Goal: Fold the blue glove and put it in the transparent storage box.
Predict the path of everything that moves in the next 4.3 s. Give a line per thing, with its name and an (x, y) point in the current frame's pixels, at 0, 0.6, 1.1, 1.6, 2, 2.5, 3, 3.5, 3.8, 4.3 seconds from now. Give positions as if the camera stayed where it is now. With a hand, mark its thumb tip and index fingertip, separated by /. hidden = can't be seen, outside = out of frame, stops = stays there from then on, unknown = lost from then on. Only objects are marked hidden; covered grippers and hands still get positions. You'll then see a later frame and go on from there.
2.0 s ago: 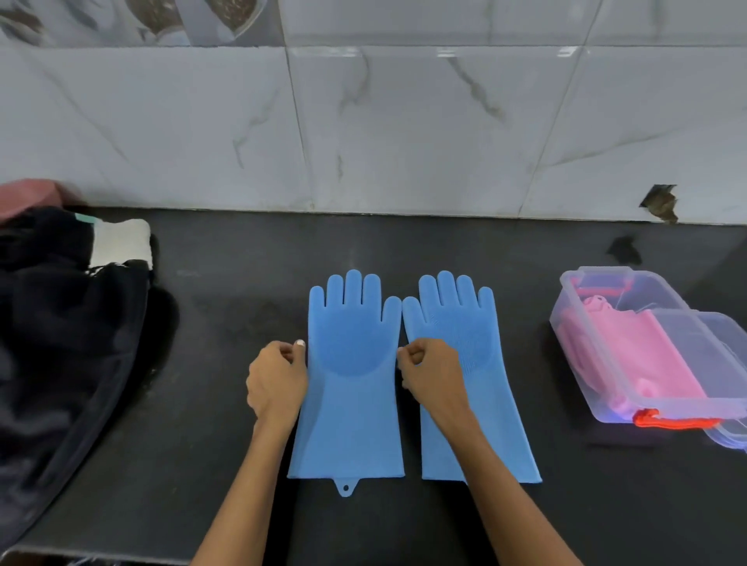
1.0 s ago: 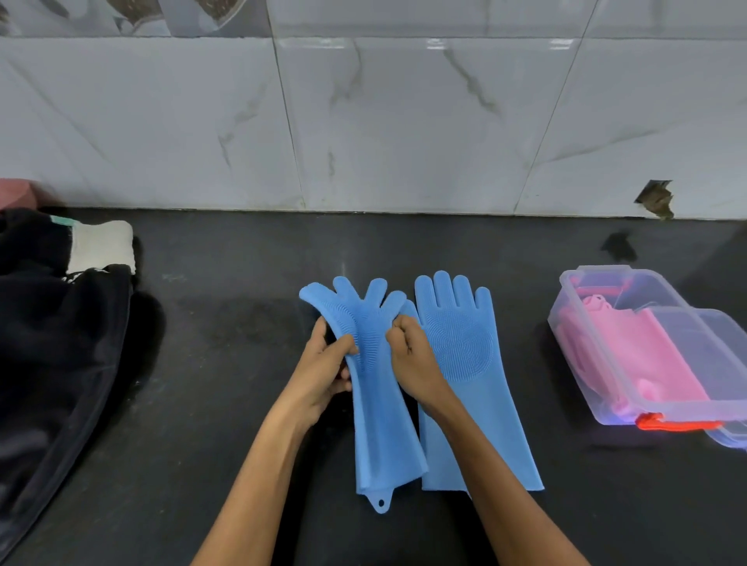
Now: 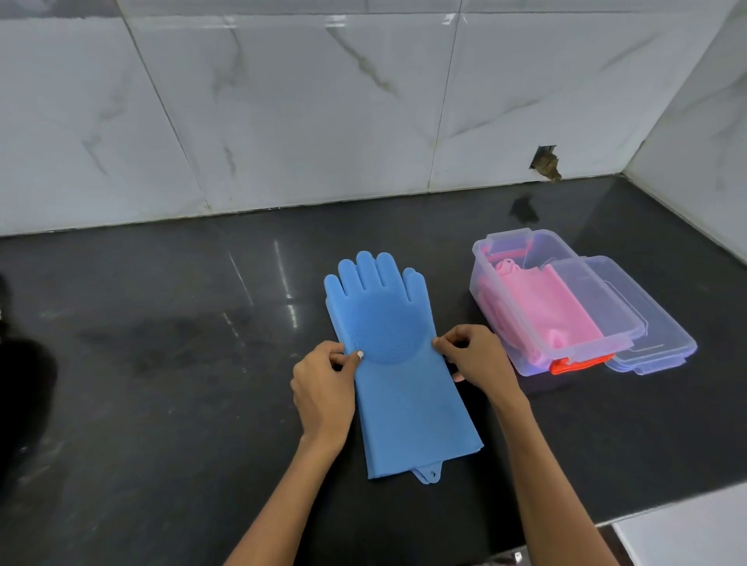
blue silicone glove: (399, 368) (390, 373) (334, 407) (334, 404) (334, 403) (314, 338) (315, 329) (315, 328) (311, 328) (314, 338)
blue silicone glove: (399, 373) (390, 395) (323, 455) (312, 457) (312, 447) hidden hidden hidden hidden hidden
left hand: (359, 349)/(350, 351) (346, 356)/(343, 381) (288, 400)/(261, 420) (260, 439)/(295, 405) (247, 448)/(281, 423) (263, 365)/(254, 377) (277, 329)/(270, 377) (284, 328)/(252, 303) (285, 325)/(263, 304) (278, 330)/(261, 314)
right hand: (435, 338)/(435, 347) (416, 349)/(431, 342) (364, 380)/(376, 376) (405, 403)/(374, 394) (405, 391)/(374, 396) (359, 332)/(381, 337) (361, 323)/(365, 340) (360, 311)/(375, 292) (347, 308)/(359, 288) (340, 324)/(347, 304)

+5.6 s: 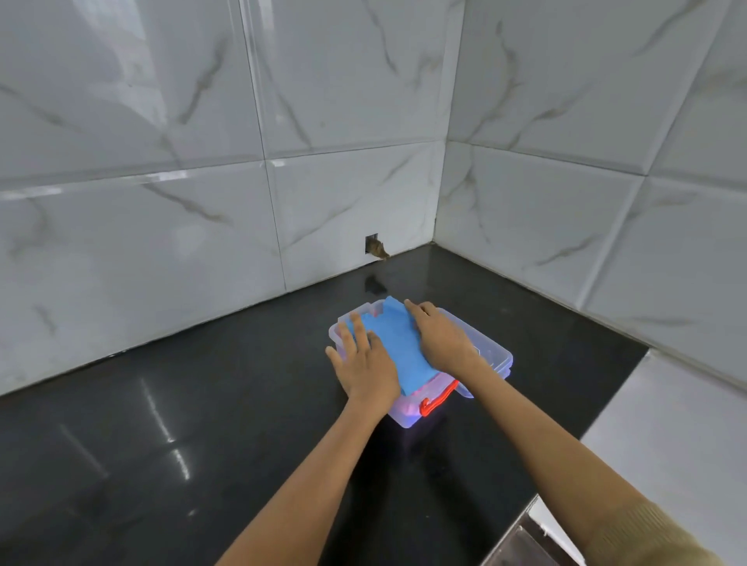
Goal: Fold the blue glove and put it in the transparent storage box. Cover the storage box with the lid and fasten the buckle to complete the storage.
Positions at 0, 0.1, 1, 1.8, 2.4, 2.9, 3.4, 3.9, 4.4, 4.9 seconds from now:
blue silicone glove: (400, 343) (400, 343) (378, 336) (180, 464) stops
transparent storage box with red buckles: (399, 366) (399, 366) (399, 366) (393, 366) (200, 483) (176, 499) (173, 508) stops
transparent box lid: (481, 348) (481, 348) (481, 348) (481, 348) (481, 348) (481, 348) (481, 348) (481, 348) (442, 359) (429, 363)
left hand: (383, 357)/(368, 326) (384, 351)/(369, 323) (405, 339)/(380, 313) (380, 365)/(369, 349) (161, 509)/(150, 476) (136, 533)/(128, 493) (196, 446)/(146, 402) (409, 356)/(384, 330) (442, 359)/(402, 343) (421, 359)/(392, 342)
right hand: (417, 331)/(408, 299) (415, 328)/(404, 294) (403, 365)/(383, 328) (416, 331)/(409, 329) (247, 445)/(255, 407) (225, 458)/(229, 413) (360, 389)/(346, 378) (493, 368)/(506, 354) (479, 344)/(497, 334) (472, 360)/(476, 349)

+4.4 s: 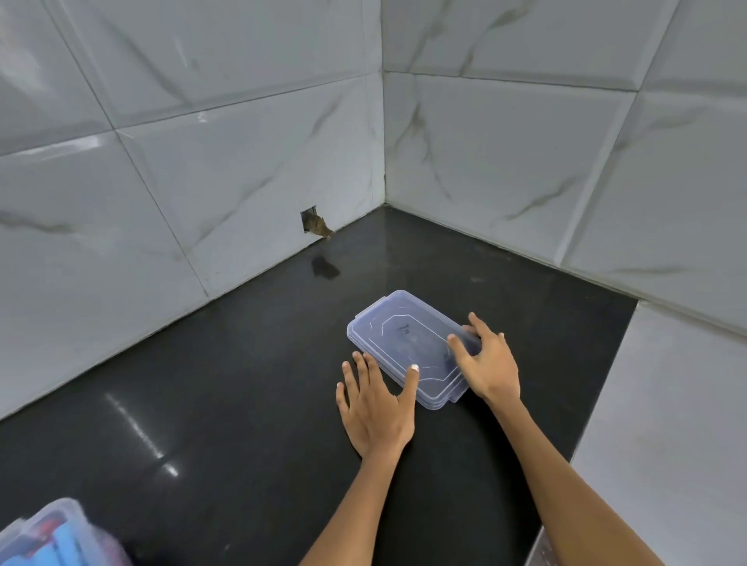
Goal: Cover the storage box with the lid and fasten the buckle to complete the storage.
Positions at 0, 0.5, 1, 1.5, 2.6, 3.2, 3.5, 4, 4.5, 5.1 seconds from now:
transparent storage box with red buckles: (61, 540) (61, 540) (61, 540) (61, 540) (61, 540) (61, 540) (61, 540) (61, 540) (61, 540) outside
transparent box lid: (412, 348) (398, 363) (275, 415) outside outside outside outside outside outside outside
left hand: (409, 365)/(360, 348) (383, 372)/(345, 352) (207, 460)/(145, 441) outside outside outside outside outside outside outside
right hand: (452, 334)/(471, 314) (445, 360)/(449, 342) (324, 416)/(318, 384) outside/(97, 557) outside/(109, 553) outside/(113, 546) outside/(111, 559) outside/(51, 536) (16, 496)/(59, 533) outside

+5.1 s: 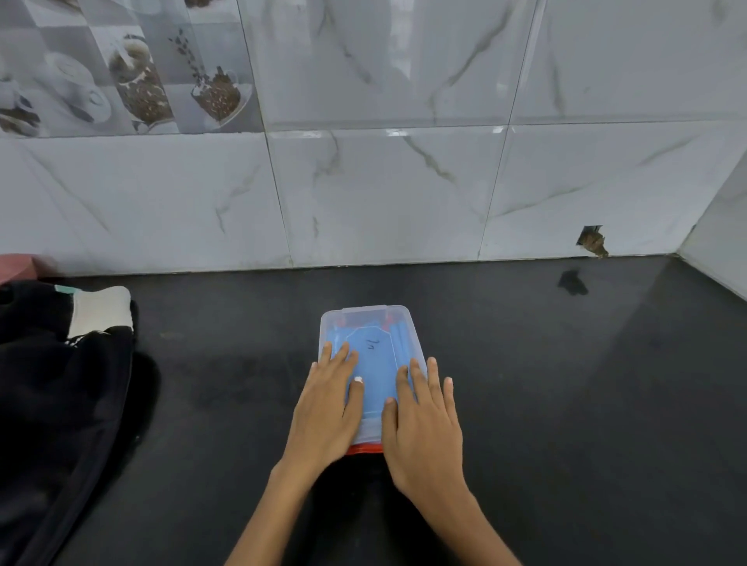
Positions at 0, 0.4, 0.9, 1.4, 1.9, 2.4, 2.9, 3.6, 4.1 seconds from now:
transparent storage box with red buckles: (373, 380) (372, 395) (415, 394) (422, 392) (420, 391) (418, 391) (419, 389) (422, 386) (418, 382)
transparent box lid: (373, 373) (371, 388) (413, 383) (422, 381) (419, 382) (417, 382) (416, 382) (420, 379) (416, 374)
left hand: (357, 373)/(353, 340) (384, 401)/(365, 365) (429, 392)/(411, 362) (432, 385)/(399, 338) (433, 383)/(396, 334) (435, 384)/(397, 334) (416, 372)/(396, 329) (342, 371)/(296, 354) (353, 371)/(317, 386)
right hand: (389, 392)/(403, 359) (438, 398)/(405, 356) (470, 342)/(447, 348) (467, 348)/(469, 376) (475, 345)/(497, 358) (480, 345)/(484, 337) (425, 372)/(430, 331) (427, 389)/(433, 369) (423, 379)/(424, 352)

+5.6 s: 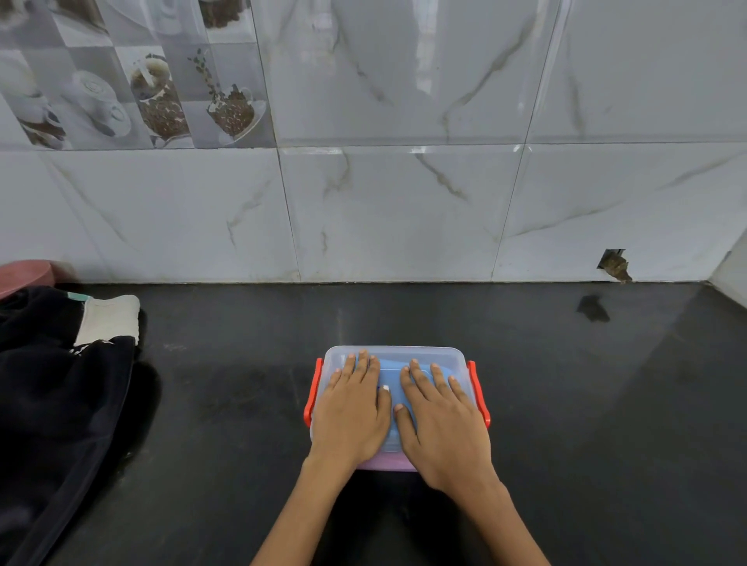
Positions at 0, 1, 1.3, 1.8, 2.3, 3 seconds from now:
transparent storage box with red buckles: (396, 407) (381, 405) (370, 411) (371, 403) (376, 403) (608, 436)
transparent box lid: (396, 400) (382, 397) (370, 406) (371, 398) (377, 397) (611, 425)
left hand: (383, 376)/(371, 338) (327, 349)/(330, 363) (328, 368)/(332, 347) (346, 379)/(366, 378) (342, 378)/(371, 379) (566, 387)/(556, 380)
right hand: (397, 401)/(403, 364) (365, 371)/(399, 346) (377, 368)/(407, 377) (391, 383)/(375, 371) (402, 375)/(386, 365) (648, 396)/(619, 391)

